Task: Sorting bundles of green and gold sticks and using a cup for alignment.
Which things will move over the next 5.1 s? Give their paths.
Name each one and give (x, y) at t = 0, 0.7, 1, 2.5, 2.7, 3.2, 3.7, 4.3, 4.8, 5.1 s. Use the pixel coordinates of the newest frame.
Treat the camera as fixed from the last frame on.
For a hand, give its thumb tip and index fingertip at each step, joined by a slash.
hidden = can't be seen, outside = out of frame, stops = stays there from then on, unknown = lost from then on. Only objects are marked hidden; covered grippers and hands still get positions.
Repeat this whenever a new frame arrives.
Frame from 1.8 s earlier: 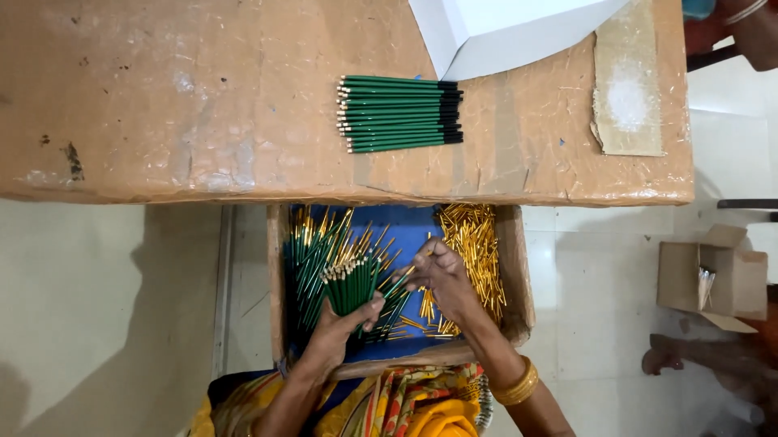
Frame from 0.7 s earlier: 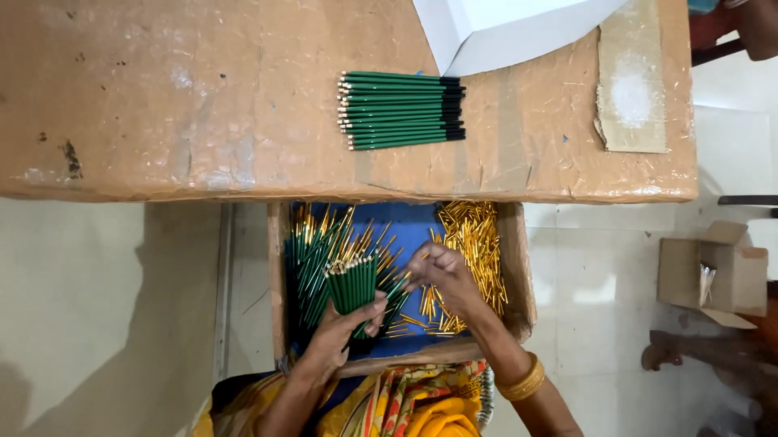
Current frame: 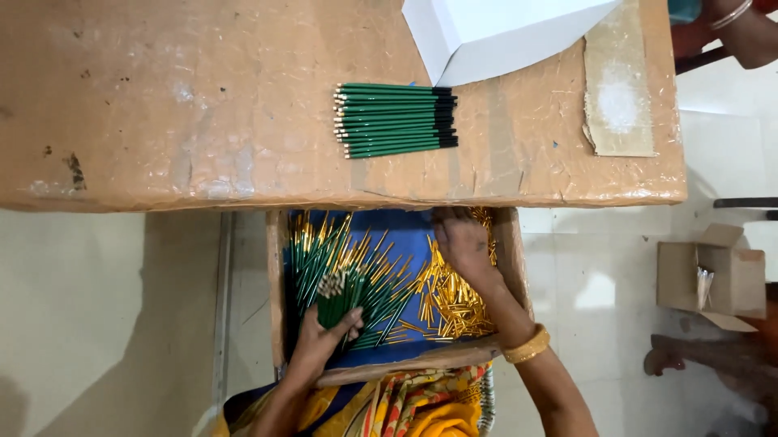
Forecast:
bundle of green pencils: (337, 300) (346, 288) (367, 311) (346, 305) (335, 306) (346, 287) (357, 310) (338, 291) (356, 301) (378, 309)
left hand: (359, 311)/(359, 304) (377, 303)/(377, 300) (365, 321)/(361, 308) (361, 312)/(353, 303) (357, 313)/(355, 310) (372, 300)/(376, 293) (360, 314)/(353, 302) (369, 304)/(371, 296) (381, 309)/(378, 301) (370, 324)/(369, 297)
right hand: (438, 227)/(439, 226) (418, 258)/(420, 258) (414, 267)/(419, 267) (432, 235)/(431, 226) (438, 227)/(438, 227) (421, 246)/(416, 250) (422, 254)/(423, 256) (425, 242)/(423, 240) (408, 264)/(409, 269) (443, 234)/(440, 229)

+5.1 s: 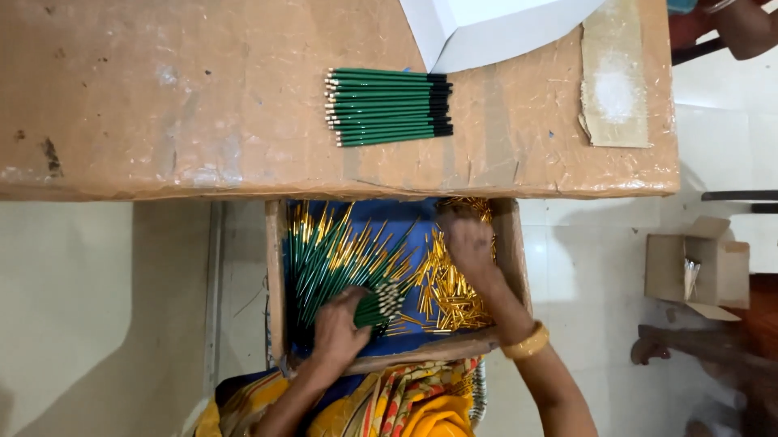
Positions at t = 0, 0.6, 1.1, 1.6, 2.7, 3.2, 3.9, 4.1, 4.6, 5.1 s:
bundle of green pencils: (377, 305) (338, 283) (357, 299) (326, 299) (321, 303) (343, 290) (328, 301) (327, 290) (337, 294) (328, 310)
left hand: (369, 320)/(368, 293) (363, 301)/(362, 296) (375, 310)/(373, 301) (353, 307)/(353, 305) (339, 312)/(333, 304) (371, 305)/(375, 296) (345, 311)/(345, 309) (355, 303)/(357, 294) (368, 304)/(369, 299) (348, 318)/(348, 309)
right hand: (442, 230)/(439, 226) (421, 233)/(421, 230) (400, 265)/(401, 271) (399, 237)/(396, 227) (442, 220)/(436, 213) (406, 262)/(407, 265) (436, 221)/(435, 215) (419, 229)/(416, 226) (402, 259)/(402, 263) (439, 227)/(436, 224)

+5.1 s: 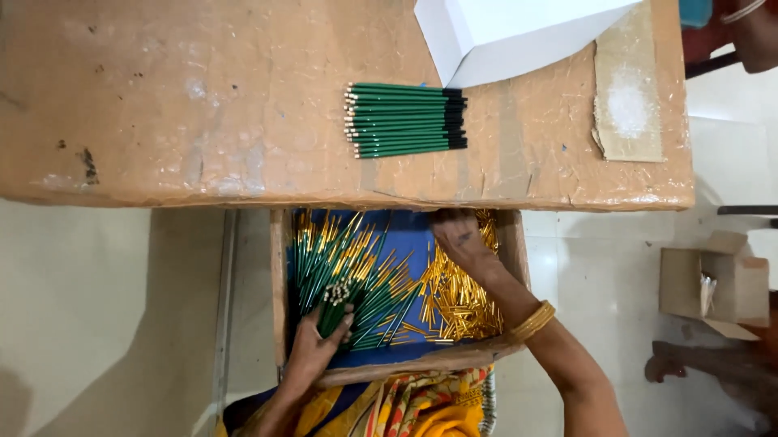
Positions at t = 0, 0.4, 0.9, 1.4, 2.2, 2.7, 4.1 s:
bundle of green pencils: (333, 308) (345, 287) (362, 307) (336, 288) (344, 304) (346, 291) (349, 294)
left hand: (353, 317)/(353, 307) (370, 299)/(376, 289) (367, 315)/(364, 300) (366, 301)/(369, 287) (361, 310)/(346, 288) (372, 304)/(378, 295) (377, 306)/(381, 294)
right hand: (444, 227)/(441, 224) (417, 249)/(412, 249) (420, 248)/(415, 243) (421, 234)/(417, 227) (427, 230)/(429, 227) (411, 257)/(410, 260) (423, 260)/(422, 263)

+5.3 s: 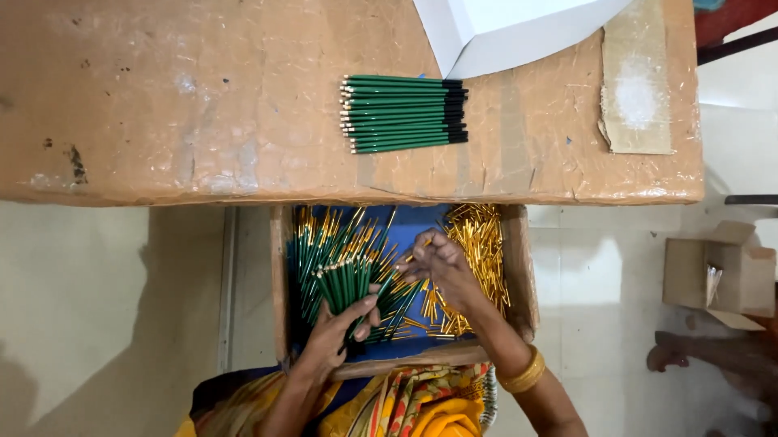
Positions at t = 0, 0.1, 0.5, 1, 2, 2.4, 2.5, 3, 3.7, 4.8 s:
bundle of green pencils: (345, 288) (349, 290) (373, 321) (339, 300) (343, 286) (358, 286) (358, 285) (368, 300) (349, 290) (348, 292)
left hand: (371, 300)/(376, 287) (374, 301)/(379, 289) (366, 328)/(370, 302) (353, 311)/(357, 303) (373, 298)/(376, 284) (385, 297)/(388, 291) (387, 298)/(390, 292) (361, 319)/(359, 291) (376, 305)/(383, 292) (375, 302)/(379, 290)
right hand: (419, 248)/(416, 250) (418, 252)/(416, 256) (407, 276)/(406, 280) (451, 231)/(453, 231) (468, 219)/(455, 203) (434, 245)/(429, 249) (432, 249)/(428, 254) (414, 254)/(423, 251) (419, 258)/(416, 259) (417, 254)/(416, 252)

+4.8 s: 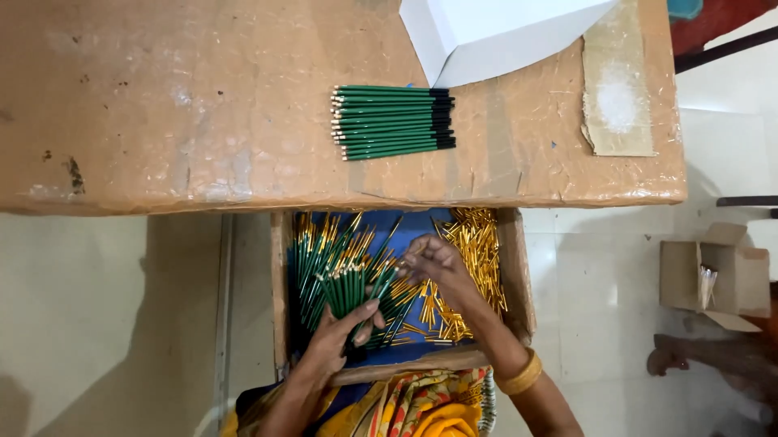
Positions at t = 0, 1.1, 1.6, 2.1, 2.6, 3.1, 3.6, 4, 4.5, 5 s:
bundle of green pencils: (344, 295) (337, 294) (366, 307) (338, 306) (349, 290) (365, 304) (324, 285) (323, 276) (328, 272) (335, 214)
bunch of green pencils with black ends: (393, 123) (393, 123) (393, 123) (393, 123) (393, 123) (393, 123) (393, 123) (382, 108) (360, 275) hidden
left hand: (371, 303)/(375, 292) (368, 302)/(371, 289) (377, 314)/(377, 299) (355, 315)/(359, 302) (375, 302)/(383, 292) (379, 314)/(380, 298) (356, 289)/(363, 293) (352, 274)/(363, 273) (358, 280)/(368, 269) unknown
right hand: (411, 256)/(410, 254) (418, 238)/(415, 237) (404, 268)/(402, 271) (436, 236)/(437, 232) (417, 257)/(412, 259) (409, 267)/(407, 272) (410, 147)/(407, 64) (404, 112)/(397, 95) (387, 293)/(387, 272) (463, 278)/(460, 254)

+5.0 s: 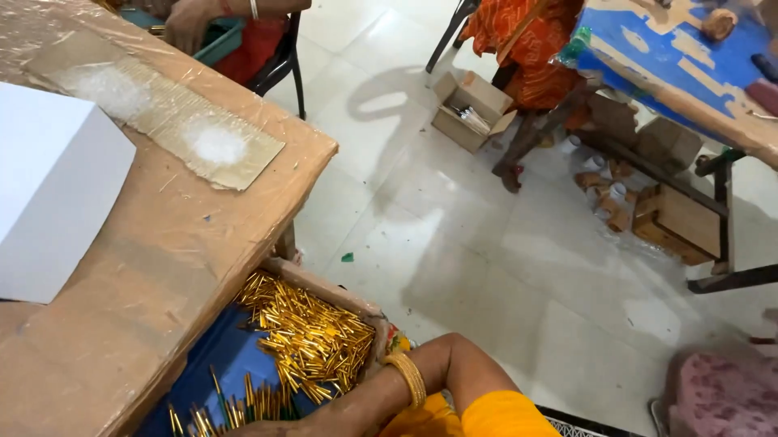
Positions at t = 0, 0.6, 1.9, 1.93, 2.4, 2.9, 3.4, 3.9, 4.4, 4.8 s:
right hand: outside/(207, 429) (272, 385)/(261, 376) (233, 358)/(226, 350) (236, 363)/(231, 358) (234, 404)/(238, 407) (246, 413)/(253, 415) (244, 360)/(238, 357) (225, 407)/(228, 409) (241, 395)/(238, 391) (259, 342)/(240, 337)

